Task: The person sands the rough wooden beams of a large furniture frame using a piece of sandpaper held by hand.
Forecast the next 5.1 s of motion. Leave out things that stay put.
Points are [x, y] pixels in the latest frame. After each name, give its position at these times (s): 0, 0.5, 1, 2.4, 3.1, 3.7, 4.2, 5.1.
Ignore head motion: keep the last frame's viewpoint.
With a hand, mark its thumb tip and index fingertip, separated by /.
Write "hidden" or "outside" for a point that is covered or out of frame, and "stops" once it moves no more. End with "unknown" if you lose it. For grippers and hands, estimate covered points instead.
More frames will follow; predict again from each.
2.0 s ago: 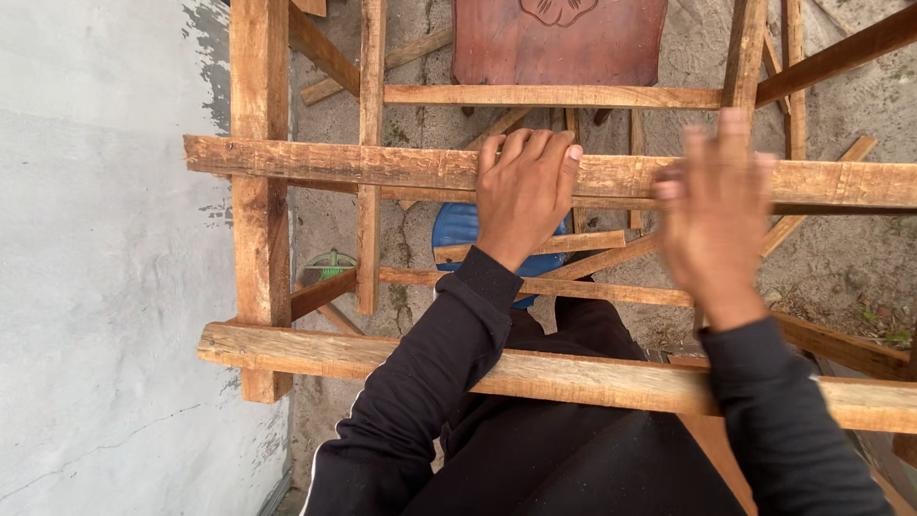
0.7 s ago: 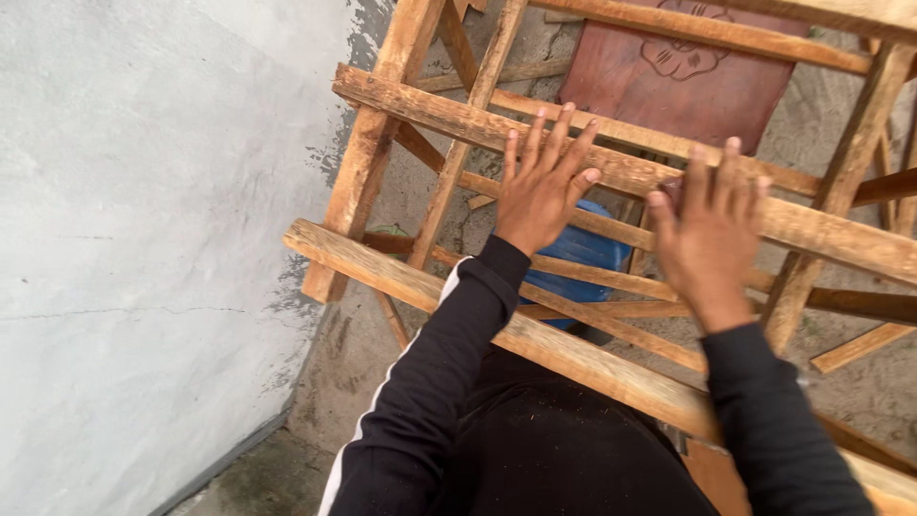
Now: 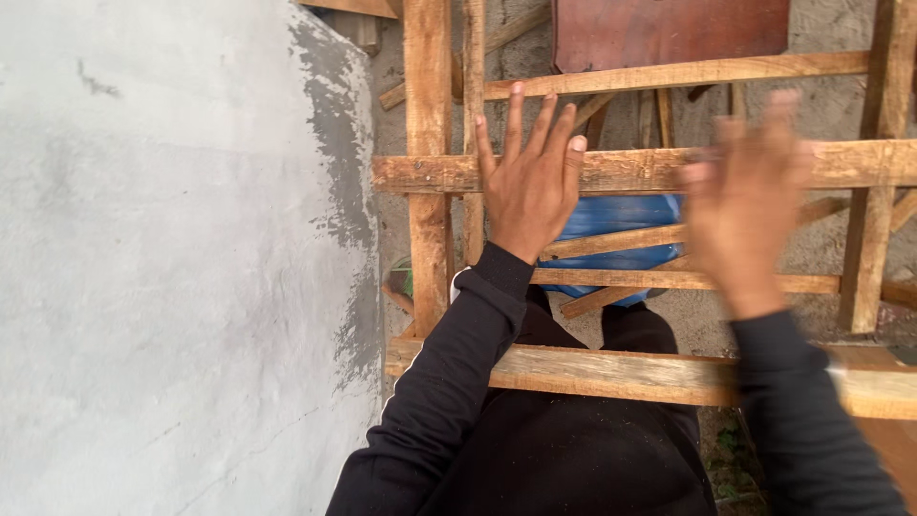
folded maroon sandpaper: [704, 167] [606, 167] [658, 168] [675, 159] [771, 163] [650, 163] [566, 163] [581, 148]
left hand: [578, 141]/[567, 107] [574, 139]/[563, 105] [547, 158]/[538, 116] [535, 157]/[529, 116] [534, 154]/[528, 117] [503, 148]/[489, 101] [508, 147]/[496, 112] [507, 144]/[495, 115]
right hand: [693, 160]/[744, 99] [606, 171]/[623, 120] [609, 162]/[618, 118] [654, 160]/[659, 129] [760, 190]/[746, 128] [529, 186]/[523, 127] [586, 161]/[580, 114] [567, 192]/[559, 168]

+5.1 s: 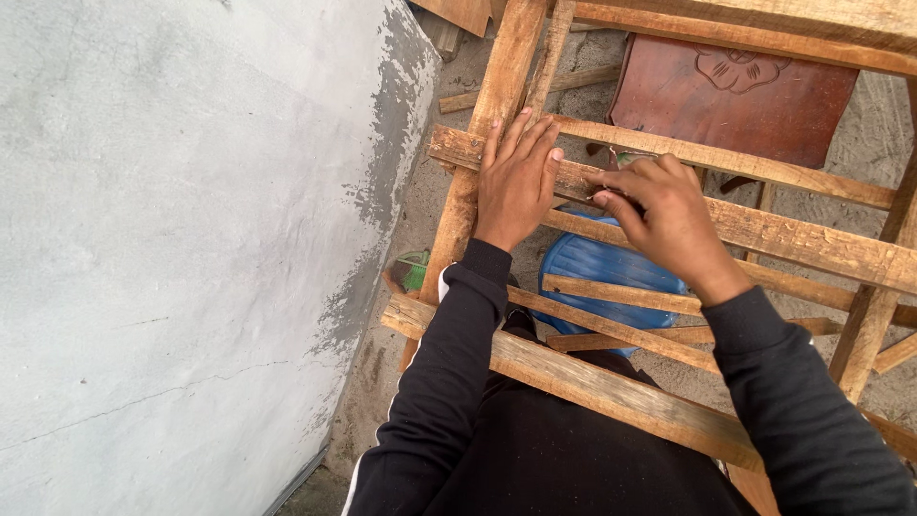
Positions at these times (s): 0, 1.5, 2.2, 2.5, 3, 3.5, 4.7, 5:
folded maroon sandpaper: [619, 172] [630, 170] [599, 182] [624, 191] [586, 182] [648, 202] [705, 195] [659, 178]
left hand: [556, 151]/[553, 126] [557, 153]/[556, 128] [586, 153]/[583, 131] [582, 151]/[580, 130] [564, 158]/[588, 117] [582, 161]/[594, 123] stops
right hand: [596, 206]/[595, 185] [653, 170]/[642, 157] [592, 209]/[600, 158] [626, 207]/[633, 159] [575, 199]/[591, 148] [575, 196]/[593, 154] [687, 196]/[706, 207] [655, 184]/[665, 196]

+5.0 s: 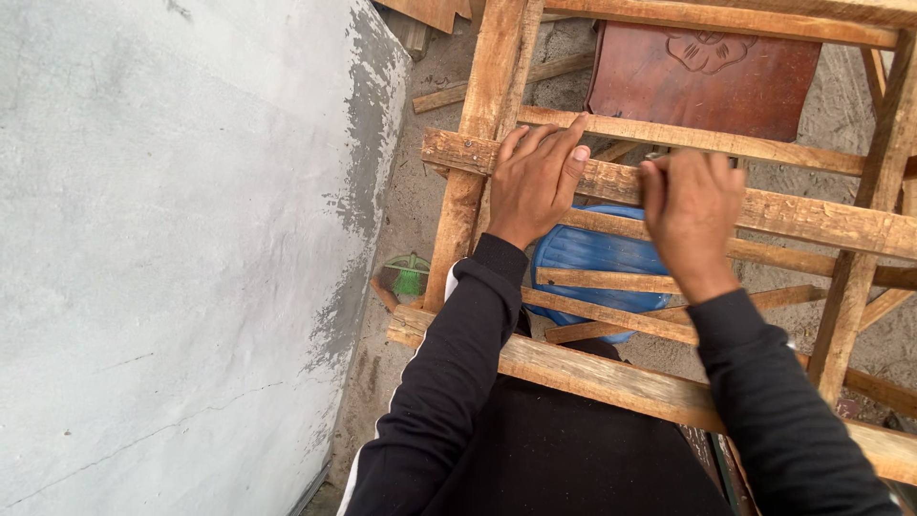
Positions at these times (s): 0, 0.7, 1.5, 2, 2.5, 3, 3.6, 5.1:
folded maroon sandpaper: [656, 162] [714, 204] [655, 192] [641, 181] [705, 181] [689, 183] [781, 198] [883, 209]
left hand: [580, 151]/[583, 117] [582, 145]/[586, 120] [580, 145]/[586, 121] [582, 146]/[588, 119] [581, 145]/[585, 122] [587, 150]/[589, 126] [589, 156]/[587, 137] [782, 205]/[786, 152]
right hand: [652, 168]/[664, 180] [711, 218]/[711, 196] [650, 210]/[658, 197] [626, 184]/[642, 185] [642, 220]/[690, 175] [658, 227]/[668, 191] [750, 223]/[762, 190] [847, 245]/[862, 207]

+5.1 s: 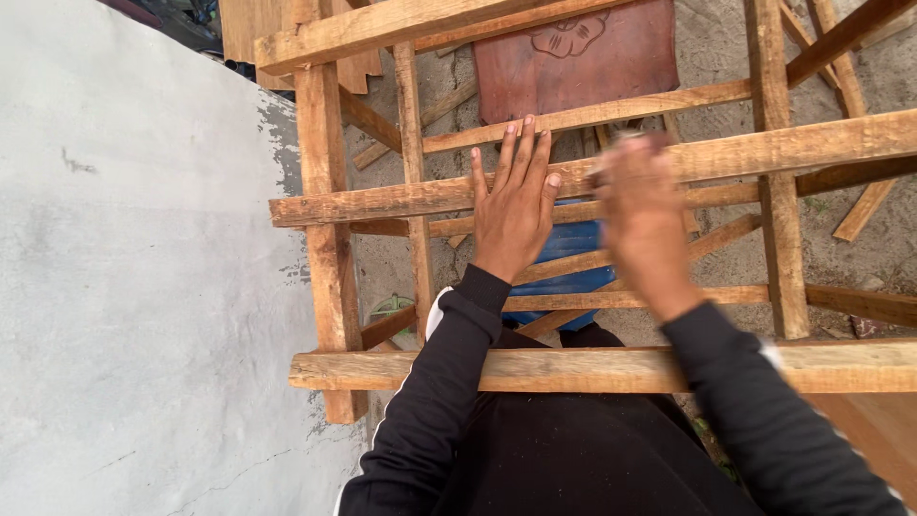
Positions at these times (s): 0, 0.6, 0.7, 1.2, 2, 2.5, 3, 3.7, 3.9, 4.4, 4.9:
folded maroon sandpaper: [628, 155] [657, 157] [744, 150] [769, 124] [802, 132] [875, 123] outside outside [913, 107] outside outside
left hand: [555, 176]/[546, 131] [562, 171]/[553, 144] [569, 170]/[557, 140] [623, 166]/[616, 131] [621, 162]/[612, 137] [623, 160]/[615, 140] [815, 160]/[806, 107] [806, 158]/[807, 108] [848, 151]/[843, 96] [851, 153]/[847, 99] [859, 146]/[859, 97]
right hand: [613, 194]/[614, 158] [642, 195]/[643, 167] [723, 183]/[725, 162] [724, 159]/[735, 124] [784, 155]/[792, 132] [843, 142]/[857, 129] [872, 151]/[876, 120] outside [900, 151]/[903, 117] outside outside

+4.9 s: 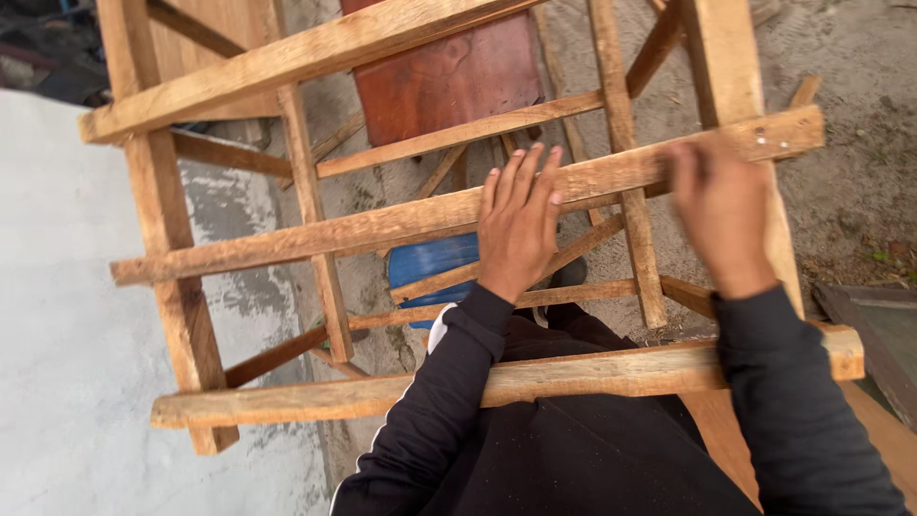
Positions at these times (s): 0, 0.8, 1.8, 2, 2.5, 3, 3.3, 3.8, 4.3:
folded maroon sandpaper: [688, 155] [715, 177] [587, 211] [613, 205] [516, 220] [471, 230] [453, 234] [409, 242] [395, 206]
left hand: [555, 193]/[556, 149] [531, 199]/[526, 156] [560, 218]/[564, 164] [499, 230]/[508, 190] [456, 235]/[441, 185] [425, 239]/[409, 190] [412, 236]/[402, 189] [340, 245]/[329, 207] [338, 244]/[330, 204]
right hand: [675, 142]/[680, 157] [711, 174]/[703, 183] [586, 207]/[593, 233] [607, 193]/[598, 205] [511, 229]/[511, 233] [470, 225]/[480, 247] [442, 240]/[465, 258] [411, 247]/[416, 257] [401, 234]/[399, 213]

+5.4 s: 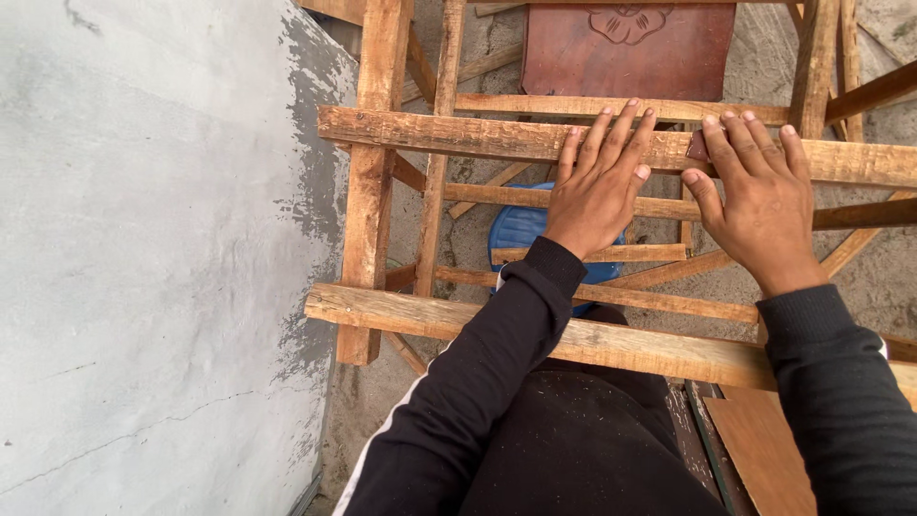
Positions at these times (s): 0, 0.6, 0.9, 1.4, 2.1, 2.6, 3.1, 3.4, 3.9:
folded maroon sandpaper: [702, 146] [648, 145] [630, 135] [553, 128] [536, 113] [530, 118] [506, 119] [434, 123] [424, 116]
left hand: [646, 167]/[654, 114] [604, 160]/[611, 109] [611, 159]/[605, 98] [462, 150]/[451, 97] [404, 130]/[395, 81] [407, 131]/[407, 88] [407, 128]/[408, 85] [403, 127]/[403, 85] [372, 150]/[336, 96]
right hand: [685, 174]/[712, 131] [655, 163]/[657, 113] [622, 171]/[633, 111] [537, 147]/[557, 96] [523, 130]/[546, 98] [522, 121]/[537, 98] [497, 125]/[507, 92] [432, 149]/[433, 91] [409, 154]/[425, 82]

